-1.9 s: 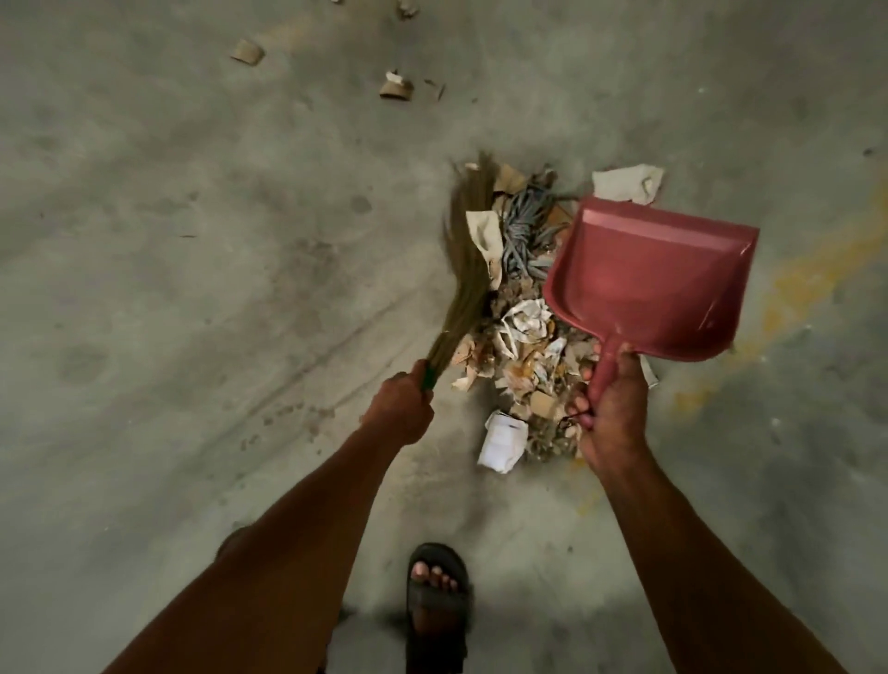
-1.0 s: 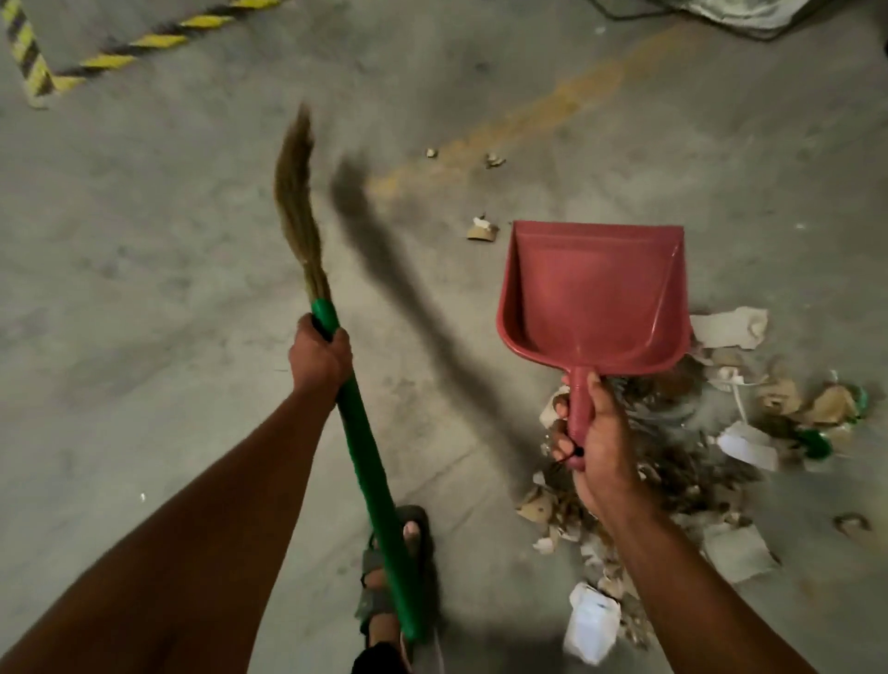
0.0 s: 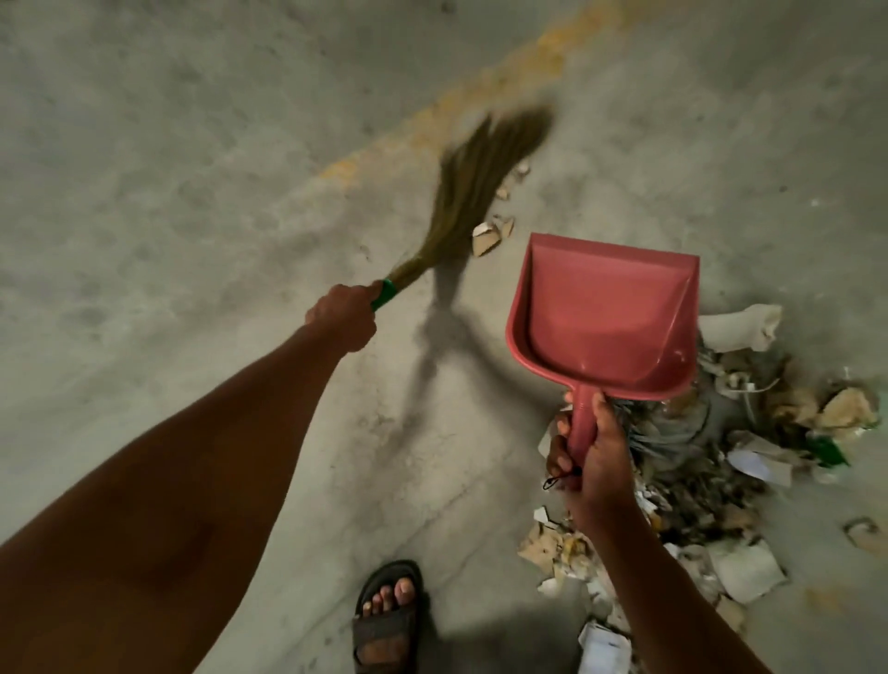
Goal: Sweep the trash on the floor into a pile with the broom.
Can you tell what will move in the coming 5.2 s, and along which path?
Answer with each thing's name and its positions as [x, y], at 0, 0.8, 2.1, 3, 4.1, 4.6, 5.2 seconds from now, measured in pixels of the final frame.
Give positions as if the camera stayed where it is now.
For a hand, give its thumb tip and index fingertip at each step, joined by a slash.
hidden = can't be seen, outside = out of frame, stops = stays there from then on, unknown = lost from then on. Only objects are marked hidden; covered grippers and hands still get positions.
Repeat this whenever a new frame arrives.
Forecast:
grass broom with green handle: [384, 290] [619, 546] outside [876, 586] outside outside outside
red plastic dustpan: [605, 320] outside outside outside outside outside outside
pile of paper and cardboard scraps: [694, 486] [675, 536] outside outside outside outside outside
bundle of grey straps: [666, 434] [709, 453] outside [879, 408] hidden hidden [703, 323]
white rectangular packet: [605, 650] [605, 650] [605, 650] [605, 650] [605, 650] [592, 625] hidden
left hand: [364, 309]/[377, 279] [606, 590]/[606, 527] outside outside/[856, 589] outside outside outside
right hand: [596, 392]/[567, 400] outside outside outside outside outside outside

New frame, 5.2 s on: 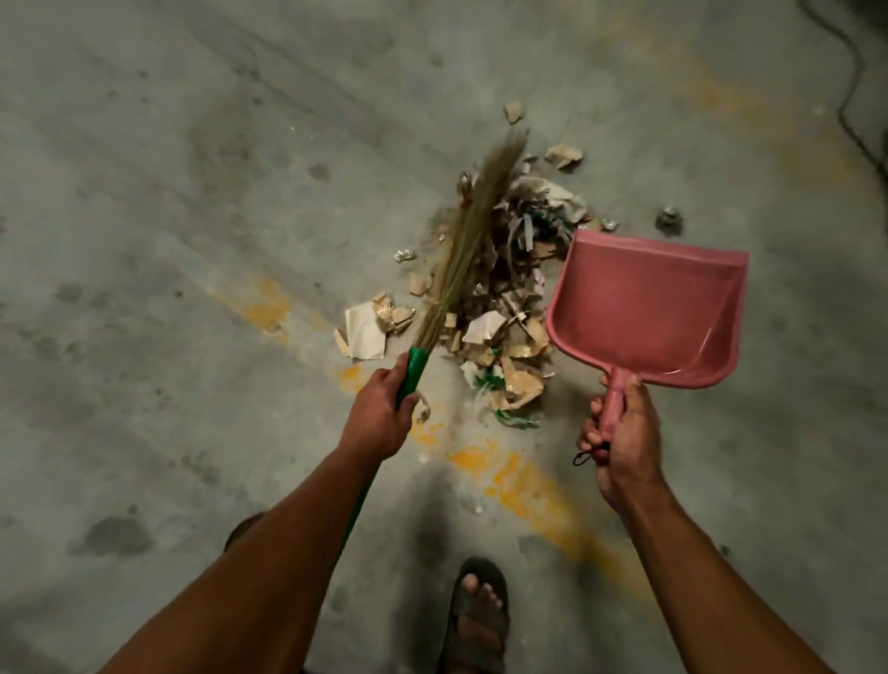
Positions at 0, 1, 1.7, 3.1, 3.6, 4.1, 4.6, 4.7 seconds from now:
grass broom with green handle: [416, 360] [351, 482] [495, 444] [657, 483] [699, 467] [794, 411] [785, 329] [788, 340]
red plastic dustpan: [649, 311] [652, 334] [690, 357] [829, 409] outside outside outside outside
pile of paper and cardboard scraps: [493, 285] [509, 301] [528, 301] [546, 262] [537, 268] [513, 270] stops
bundle of grey straps: [544, 222] [563, 237] stops
left hand: [416, 395]/[404, 351] [367, 497]/[336, 477] [504, 476]/[476, 432] [682, 502]/[630, 484] [724, 495]/[675, 463] [813, 441]/[766, 402] [807, 344]/[762, 328] [814, 356]/[765, 337]
right hand: [626, 381]/[604, 380] [643, 401]/[615, 408] [680, 423]/[653, 431] [838, 475]/[809, 483] outside outside outside outside

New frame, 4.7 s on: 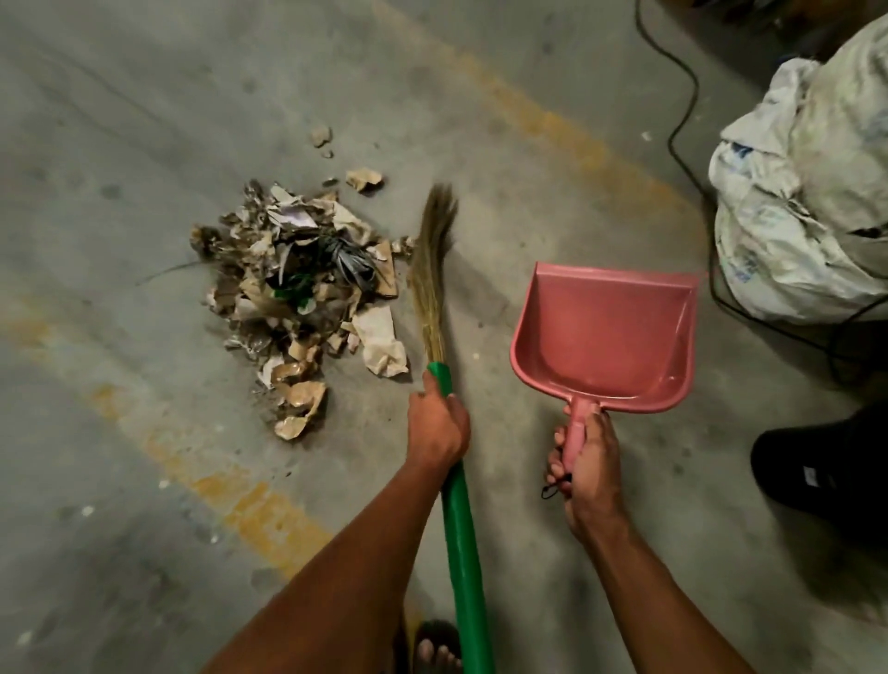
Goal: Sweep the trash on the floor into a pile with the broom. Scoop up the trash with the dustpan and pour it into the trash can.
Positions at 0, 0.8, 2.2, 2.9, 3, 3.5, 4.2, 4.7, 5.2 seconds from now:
grass broom with green handle: [440, 374] [556, 200] [518, 152] [460, 204] [468, 182] [462, 266] [402, 282] [373, 293] [302, 295]
red plastic dustpan: [605, 339] [692, 190] [631, 129] [584, 154] [587, 148] [574, 190] [479, 288] [441, 278] [423, 269]
pile of paper and cardboard scraps: [298, 289] [298, 289] [298, 289] [308, 278] [315, 274] [303, 283] stops
left hand: [454, 391]/[428, 369] [593, 241]/[576, 243] [567, 196]/[524, 181] [516, 233]/[470, 228] [524, 218]/[477, 209] [513, 299]/[465, 289] [422, 313]/[421, 330] [394, 273]/[385, 300] [299, 267]/[303, 283]
right hand: [591, 407]/[566, 412] [679, 248]/[662, 257] [642, 183]/[621, 196] [604, 207]/[589, 223] [606, 201]/[591, 217] [594, 244]/[578, 260] [426, 352]/[449, 339] [378, 389]/[418, 362] [433, 312]/[432, 339]

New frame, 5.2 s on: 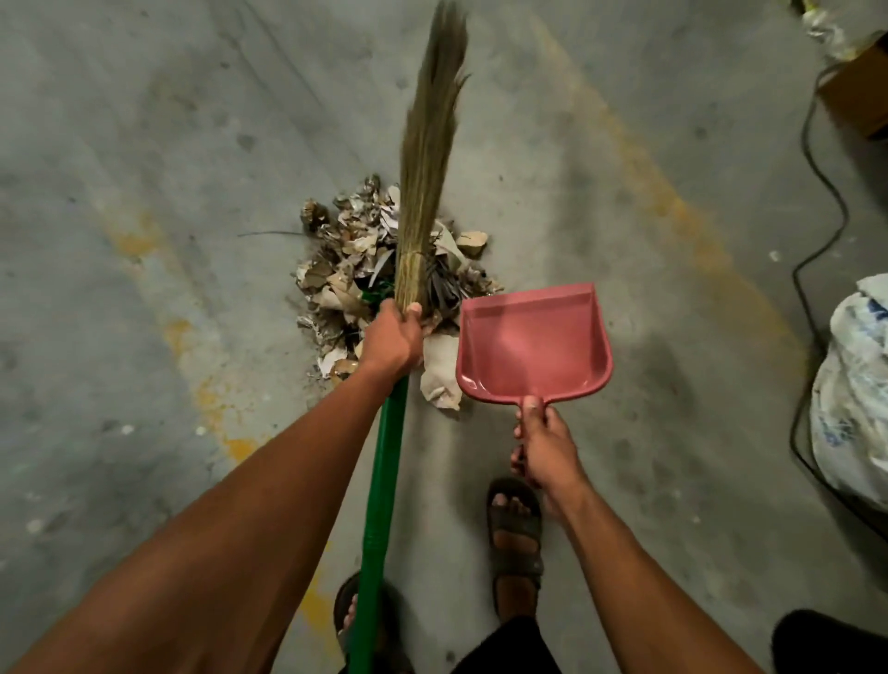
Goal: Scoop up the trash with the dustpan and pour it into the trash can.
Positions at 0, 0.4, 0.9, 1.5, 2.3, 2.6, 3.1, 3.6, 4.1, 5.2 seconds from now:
grass broom with green handle: [405, 327] [381, 304] [381, 302] [391, 313] [387, 317] [394, 319] [373, 347] [433, 395] [627, 528] outside
red plastic dustpan: [533, 346] [527, 335] [530, 326] [493, 296] [492, 312] [512, 319] [528, 352] [632, 414] [838, 592] outside
pile of paper and cardboard scraps: [388, 285] [388, 285] [388, 285] [391, 288] [400, 297] [412, 298] [374, 305] stops
bundle of grey straps: [443, 285] [443, 285] [443, 285] [446, 283] [470, 315] [493, 320] [506, 344] [608, 399] [801, 562] outside
left hand: [414, 301]/[410, 314] [388, 283]/[375, 279] [387, 278]/[372, 271] [399, 296]/[378, 285] [390, 299]/[372, 288] [400, 301]/[380, 287] [378, 324]/[362, 311] [440, 375]/[437, 372] [651, 521]/[627, 495] outside
right hand: [529, 393]/[516, 417] [549, 354]/[554, 374] [563, 333]/[571, 354] [519, 304]/[529, 321] [528, 324]/[519, 342] [555, 339]/[544, 354] [577, 389]/[562, 403] [682, 477]/[652, 489] outside outside

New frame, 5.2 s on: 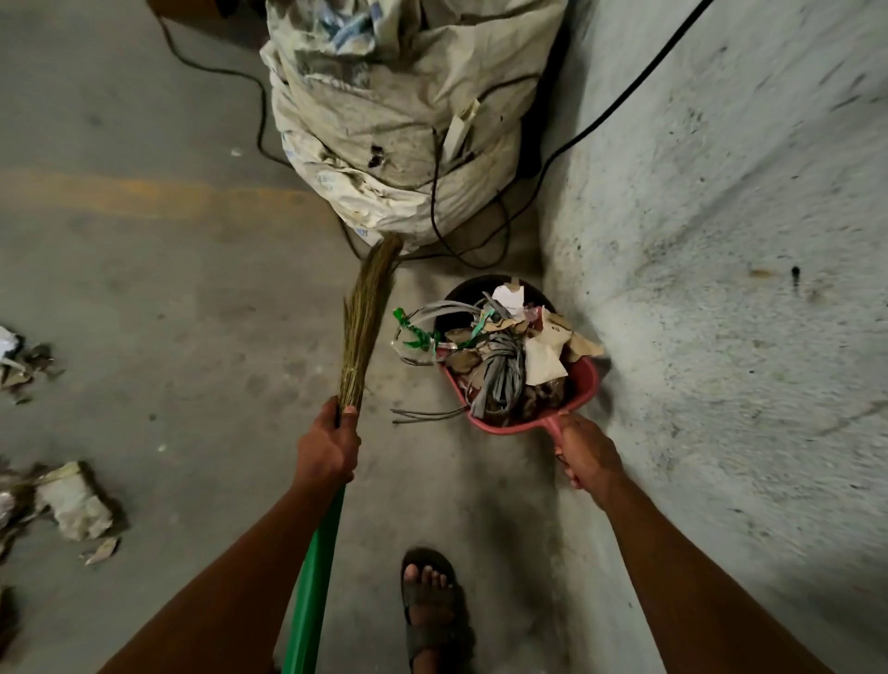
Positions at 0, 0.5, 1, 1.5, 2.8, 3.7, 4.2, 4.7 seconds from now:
grass broom with green handle: [346, 421] [380, 428] [373, 428] [374, 416] [381, 415] [386, 419] [388, 475] [333, 504]
red plastic dustpan: [519, 375] [519, 376] [502, 379] [514, 386] [586, 266] [521, 325] [504, 348] [491, 412]
black round trash can: [493, 320] [493, 320] [493, 320] [493, 320] [493, 320] [499, 338] [500, 358] [485, 410]
bundle of grey straps: [499, 372] [510, 351] [494, 344] hidden hidden hidden hidden hidden
left hand: [352, 406]/[345, 398] [388, 413]/[384, 404] [378, 413]/[378, 400] [381, 399]/[379, 387] [386, 398]/[384, 390] [392, 404]/[388, 400] [396, 461]/[401, 455] [341, 492]/[342, 480]
right hand: [556, 409]/[550, 436] [556, 400]/[551, 421] [553, 370]/[547, 388] [585, 369]/[565, 380] [597, 300]/[612, 293] [518, 379]/[533, 375] [496, 399]/[507, 399] [487, 465]/[502, 464]

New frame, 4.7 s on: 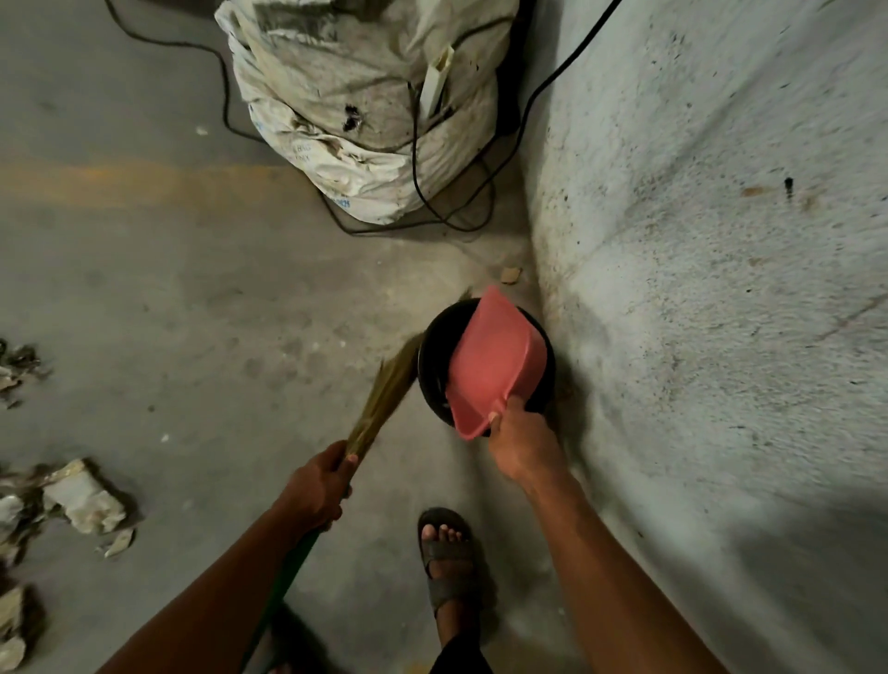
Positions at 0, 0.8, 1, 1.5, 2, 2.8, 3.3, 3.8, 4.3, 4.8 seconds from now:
grass broom with green handle: [347, 466] [382, 312] [329, 334] [359, 323] [286, 427] [384, 405] [353, 377] [312, 419] [133, 553] [180, 543]
red plastic dustpan: [494, 361] [536, 343] [532, 341] [519, 351] [515, 356] [505, 325] [493, 290] [404, 282] [240, 367] [224, 408]
black round trash can: [486, 367] [491, 365] [491, 364] [493, 366] [494, 366] [499, 338] [478, 307] [502, 304] stops
small brown cardboard scrap: [511, 275] [511, 275] [511, 275] [511, 275] [511, 275] [511, 275] [511, 275] [346, 346] [179, 418] [11, 490]
left hand: [353, 453]/[353, 443] [396, 324]/[388, 317] [342, 342]/[332, 339] [370, 327]/[363, 328] [297, 421]/[284, 421] [397, 390]/[386, 374] [363, 361]/[350, 350] [306, 401]/[309, 409] [126, 537]/[104, 541] [187, 535]/[181, 538]
right hand: [495, 412]/[509, 411] [534, 398]/[545, 400] [524, 406]/[542, 399] [511, 411]/[527, 405] [507, 416]/[532, 407] [477, 376]/[484, 374] [475, 352]/[486, 354] [395, 375]/[412, 359] [261, 416]/[265, 435] [245, 454]/[243, 467]

